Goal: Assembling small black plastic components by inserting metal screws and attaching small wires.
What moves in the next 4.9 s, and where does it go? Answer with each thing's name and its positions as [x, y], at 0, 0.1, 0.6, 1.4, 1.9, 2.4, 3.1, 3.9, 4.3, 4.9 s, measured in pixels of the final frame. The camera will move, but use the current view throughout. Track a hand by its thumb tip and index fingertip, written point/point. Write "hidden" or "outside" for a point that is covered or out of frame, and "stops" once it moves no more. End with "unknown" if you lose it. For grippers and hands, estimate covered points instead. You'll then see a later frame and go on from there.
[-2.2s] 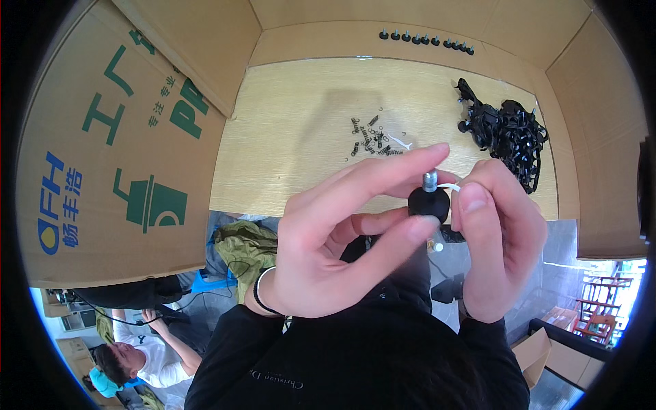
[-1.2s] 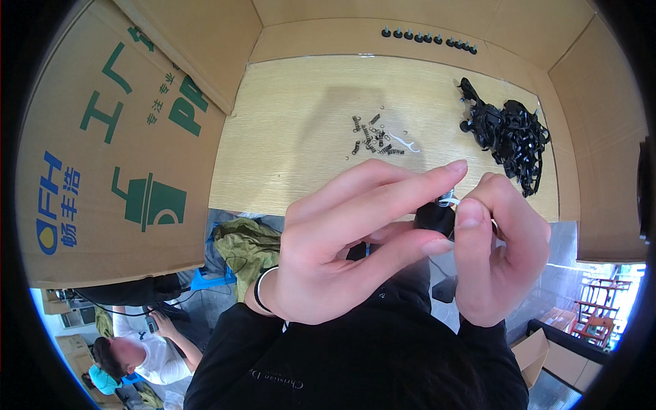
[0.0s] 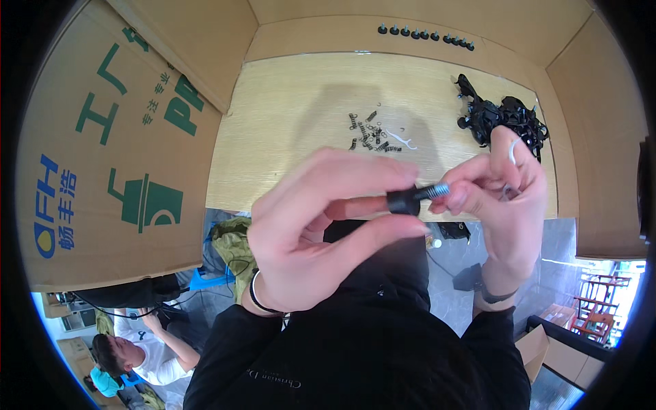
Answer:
black round knob with threaded metal stud: [412, 199] [396, 174] [391, 170] [416, 202] [420, 202] [404, 185] [410, 200] [374, 165] [380, 163] [393, 185]
white plastic floss pick: [510, 164] [502, 173] [458, 126] [445, 193] [443, 196] [525, 212] [466, 131] [472, 121] [445, 115] [420, 176]
left hand: [412, 236]/[401, 178] [397, 199]/[382, 131] [372, 169]/[397, 137] [414, 229]/[417, 168] [415, 230]/[423, 173] [410, 212]/[396, 148] [404, 229]/[400, 172] [377, 185]/[367, 131] [352, 163]/[379, 137] [401, 222]/[383, 155]
right hand: [442, 188]/[508, 178] [432, 178]/[492, 180] [457, 133]/[454, 152] [465, 194]/[449, 227] [461, 200]/[454, 228] [459, 195]/[491, 206] [425, 186]/[475, 155] [429, 141]/[461, 140] [438, 117]/[441, 137] [440, 176]/[431, 206]

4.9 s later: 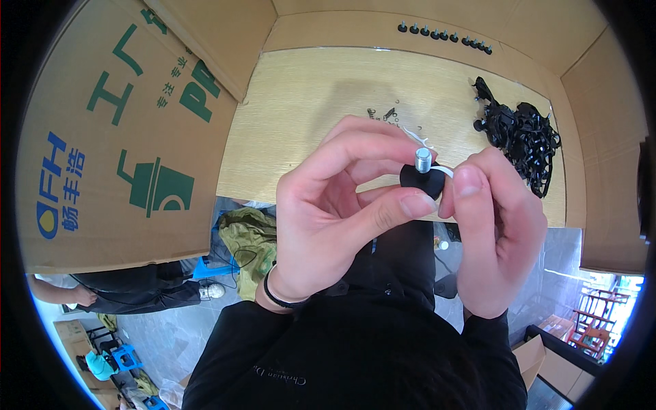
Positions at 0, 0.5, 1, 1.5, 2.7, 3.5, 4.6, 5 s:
black round knob with threaded metal stud: [422, 177] [430, 185] [433, 191] [435, 197] [416, 189] [429, 219] [427, 212] [431, 208]
white plastic floss pick: [447, 171] [455, 178] [451, 187] [459, 193] [480, 203] [509, 196] [452, 212] [458, 207]
left hand: [428, 215]/[413, 147] [437, 233]/[420, 157] [441, 232]/[424, 169] [444, 231]/[423, 174] [418, 207]/[415, 155] [421, 244]/[418, 188] [413, 218]/[427, 181] [413, 207]/[434, 181]
right hand: [467, 172]/[455, 201] [471, 180]/[461, 210] [464, 189]/[465, 216] [456, 194]/[462, 207] [445, 192]/[481, 209] [452, 209]/[501, 217] [466, 217]/[446, 240] [475, 210]/[453, 235]

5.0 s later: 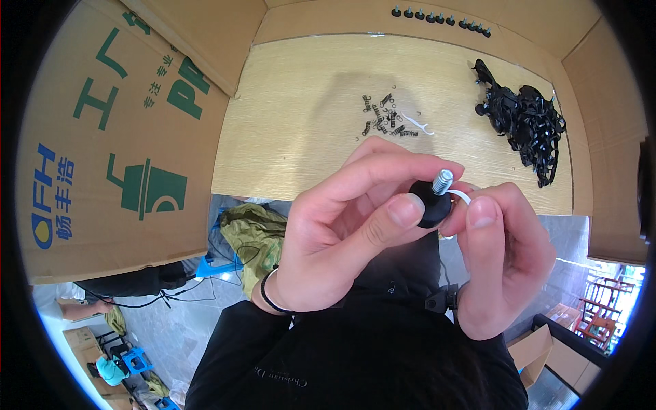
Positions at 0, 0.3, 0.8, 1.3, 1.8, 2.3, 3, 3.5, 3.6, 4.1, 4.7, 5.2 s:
black round knob with threaded metal stud: [433, 200] [453, 157] [416, 20] [399, 23] [403, 28] [404, 28] [400, 38] [401, 38] [414, 53] [429, 39] outside outside
white plastic floss pick: [463, 197] [478, 150] [431, 19] [411, 21] [417, 25] [415, 26] [444, 50] [460, 29] [476, 25] [502, 9] outside outside
thin curly black plastic strand: hidden hidden hidden hidden hidden hidden hidden hidden hidden [443, 24] [452, 1] outside
left hand: [410, 199]/[435, 167] [431, 152]/[448, 117] [401, 13]/[422, 6] [383, 17]/[402, 9] [388, 22]/[408, 13] [389, 25]/[407, 13] [403, 51]/[399, 33] [399, 54]/[397, 34] [409, 63]/[409, 42] [421, 47]/[423, 22] outside outside
right hand: [484, 201]/[459, 229] [495, 155]/[475, 190] [437, 19]/[434, 35] [415, 21]/[415, 33] [422, 25]/[421, 39] [418, 27]/[421, 39] [427, 47]/[436, 42] [421, 40]/[458, 46] [433, 31]/[466, 41] [453, 8]/[473, 14] outside outside

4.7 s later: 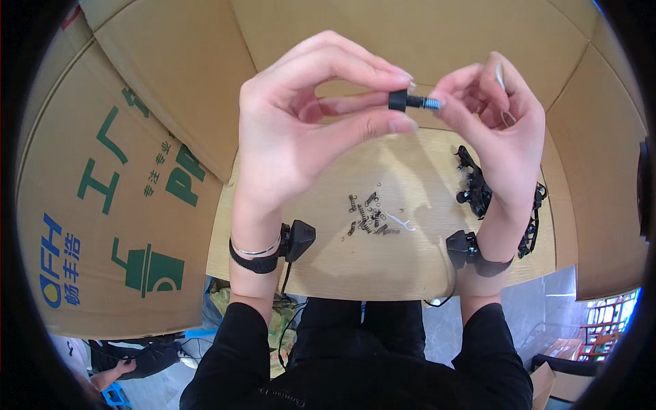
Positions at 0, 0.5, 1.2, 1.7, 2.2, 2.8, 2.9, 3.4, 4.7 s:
black round knob with threaded metal stud: [407, 100] [412, 99] [409, 130] [388, 72] [394, 75] [423, 124] [426, 128] [412, 130] [392, 106]
white plastic floss pick: [502, 92] [520, 91] [573, 105] [510, 109] [541, 143] [545, 127] [545, 124] [544, 104] [533, 144]
thin curly black plastic strand: [435, 122] [445, 103] [475, 112] [431, 71] [428, 84] [428, 98] [428, 100] [428, 112] [426, 133]
left hand: [394, 122]/[401, 81] [399, 117]/[408, 84] [398, 146]/[407, 111] [382, 94]/[379, 54] [389, 102]/[381, 53] [407, 136]/[417, 99] [406, 145]/[417, 108] [403, 154]/[409, 114] [382, 126]/[388, 101]
right hand: [448, 95]/[497, 109] [463, 95]/[512, 106] [535, 85]/[552, 108] [456, 104]/[495, 116] [459, 108]/[512, 142] [456, 129]/[519, 129] [458, 128]/[520, 128] [480, 118]/[529, 112] [454, 157]/[517, 154]

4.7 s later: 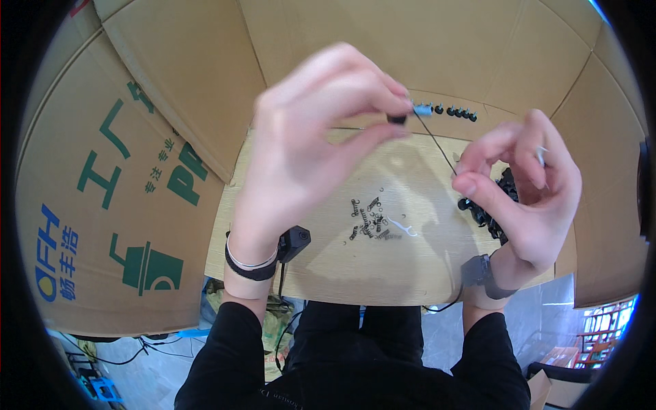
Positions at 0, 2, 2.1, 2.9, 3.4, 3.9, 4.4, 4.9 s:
black round knob with threaded metal stud: [402, 114] [388, 95] [398, 104] [413, 134] [403, 97] [418, 115] [428, 127] [363, 83]
white plastic floss pick: [541, 156] [537, 189] [537, 183] [530, 77] [531, 116] [523, 134] [497, 87] [416, 105]
thin curly black plastic strand: [436, 142] [420, 130] [431, 131] [458, 105] [446, 115] [434, 125] [434, 85] [394, 141]
left hand: [391, 134]/[399, 108] [361, 95]/[349, 37] [370, 105]/[364, 46] [400, 147]/[390, 63] [391, 110]/[359, 32] [402, 124]/[413, 83] [414, 143]/[412, 89] [369, 101]/[376, 72]
right hand: [462, 168]/[525, 166] [458, 176]/[523, 187] [479, 160]/[538, 180] [504, 90]/[531, 115] [460, 106]/[511, 128] [451, 126]/[507, 149] [446, 81]/[480, 102] [405, 133]/[419, 129]

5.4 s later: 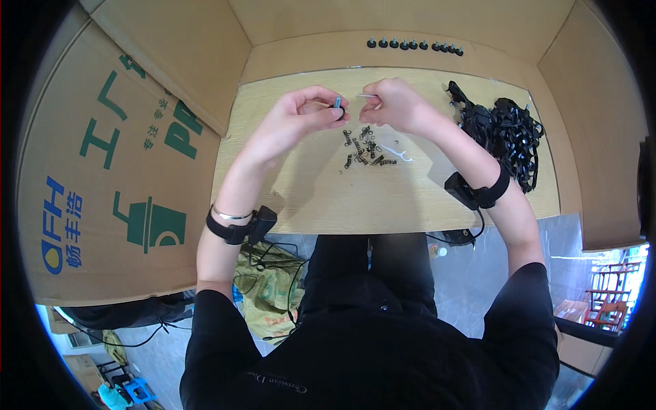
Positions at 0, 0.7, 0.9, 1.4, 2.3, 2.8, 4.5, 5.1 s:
black round knob with threaded metal stud: [337, 110] [353, 42] [353, 41] [362, 44] stops
white plastic floss pick: [369, 96] [529, 143] [523, 139] [452, 116] [451, 77] [400, 106] [460, 114] hidden
black round knob with threaded metal stud: [458, 128] [458, 128] [458, 128] [441, 123] [402, 115] [349, 90] [391, 137] [408, 125]
left hand: [338, 111]/[343, 106] [360, 45]/[352, 39] [361, 45]/[354, 37] [397, 52]/[381, 81] [398, 123]/[400, 103] [328, 85]/[363, 88] [377, 168]/[371, 142] [379, 171]/[355, 150]
right hand: [366, 113]/[378, 109] [513, 148]/[527, 155] [510, 146]/[521, 151] [461, 124]/[464, 118] [422, 97]/[454, 98] [384, 116]/[404, 122] [397, 131]/[414, 115] [416, 110]/[415, 84]

